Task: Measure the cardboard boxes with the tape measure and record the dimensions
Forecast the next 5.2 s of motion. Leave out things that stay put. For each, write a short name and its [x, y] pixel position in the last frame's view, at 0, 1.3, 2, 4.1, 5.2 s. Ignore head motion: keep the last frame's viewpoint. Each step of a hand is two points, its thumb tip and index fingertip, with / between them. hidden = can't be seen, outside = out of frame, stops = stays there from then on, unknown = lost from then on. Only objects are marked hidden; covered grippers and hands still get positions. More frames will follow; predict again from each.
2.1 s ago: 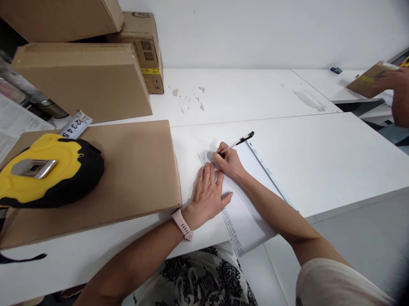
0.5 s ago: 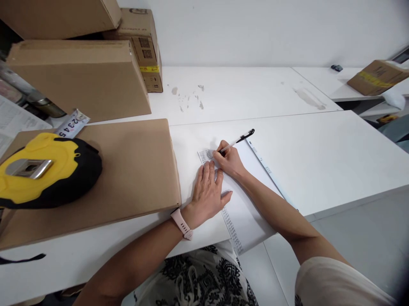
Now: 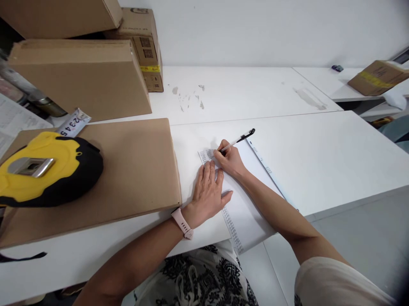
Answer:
yellow and black tape measure: [49, 169] [49, 169] [49, 169] hidden outside
pen with black cap: [236, 142] [241, 150] [209, 163] stops
left hand: [231, 191]/[220, 169] [231, 191]/[220, 169] [227, 203]/[236, 196] unknown
right hand: [215, 153]/[220, 155] [219, 144]/[219, 144] [227, 147]/[215, 138] [169, 175]/[177, 174] [157, 168]/[159, 166]

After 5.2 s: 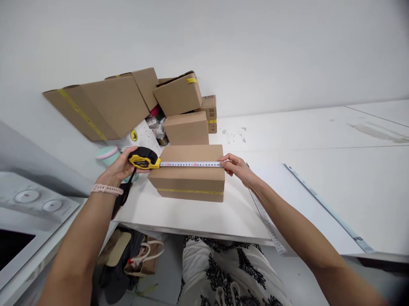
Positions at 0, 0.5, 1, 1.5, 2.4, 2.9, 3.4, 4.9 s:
yellow and black tape measure: [144, 158] [139, 159] [134, 171] [127, 190] [221, 232] [228, 243] [216, 246] [131, 197]
cardboard box with yellow tape stripe: [189, 173] [189, 173] [189, 173] [189, 173] [189, 173] [189, 173] [189, 173] [197, 176]
right hand: [220, 163]/[220, 164] [218, 163]/[220, 165] [218, 163]/[219, 164] [230, 132]/[228, 137] [206, 141]/[207, 145] [205, 145]/[209, 148] [205, 144]/[208, 148] [238, 180]/[236, 164]

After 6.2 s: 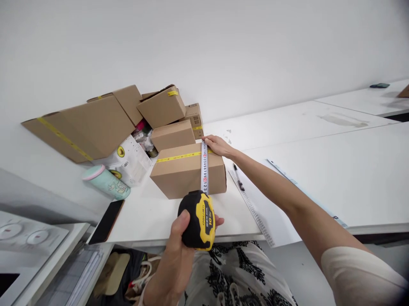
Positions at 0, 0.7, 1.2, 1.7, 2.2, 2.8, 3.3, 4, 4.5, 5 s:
yellow and black tape measure: [197, 220] hidden hidden [221, 233] [214, 226] [175, 155] [173, 150] stops
pen with black cap: [238, 178] [238, 178] [238, 178] [238, 178] [238, 178] [238, 176] [249, 157] [256, 161] stops
right hand: [204, 140]/[199, 144] [199, 141]/[206, 149] [200, 142]/[206, 149] [199, 142]/[207, 149] [209, 149]/[202, 158] [235, 172]/[238, 168] [247, 157]/[246, 154] [238, 162]/[241, 166] [240, 169]/[244, 170] [240, 170]/[243, 171]

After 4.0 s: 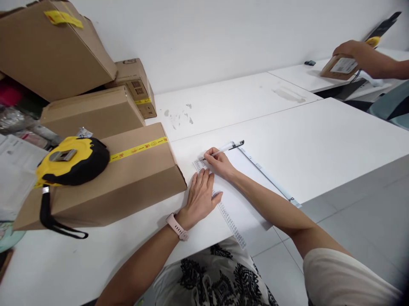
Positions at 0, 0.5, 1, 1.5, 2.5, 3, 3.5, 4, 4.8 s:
right hand: [203, 155]/[206, 158] [205, 161]/[210, 162] stops

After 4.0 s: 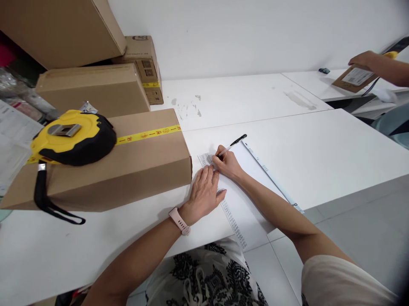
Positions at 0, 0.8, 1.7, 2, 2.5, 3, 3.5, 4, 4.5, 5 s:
yellow and black tape measure: [74, 138] [74, 138] [74, 138] [74, 138] [74, 138] [74, 138] [76, 134] outside hidden hidden
cardboard box with yellow tape stripe: [112, 162] [112, 162] [112, 162] [112, 162] [112, 162] [112, 162] [112, 162] [112, 162] [127, 200] [134, 257]
pen with black cap: [231, 145] [231, 145] [231, 145] [231, 145] [238, 147] [212, 169] stops
right hand: [213, 158]/[217, 159] [214, 158]/[218, 159] [215, 157]/[218, 158] [215, 157]/[219, 158] [216, 152]/[219, 154] [224, 152]/[213, 143] [220, 150]/[212, 145] [207, 163]/[199, 153] [197, 183]/[194, 157] [211, 167]/[193, 172]

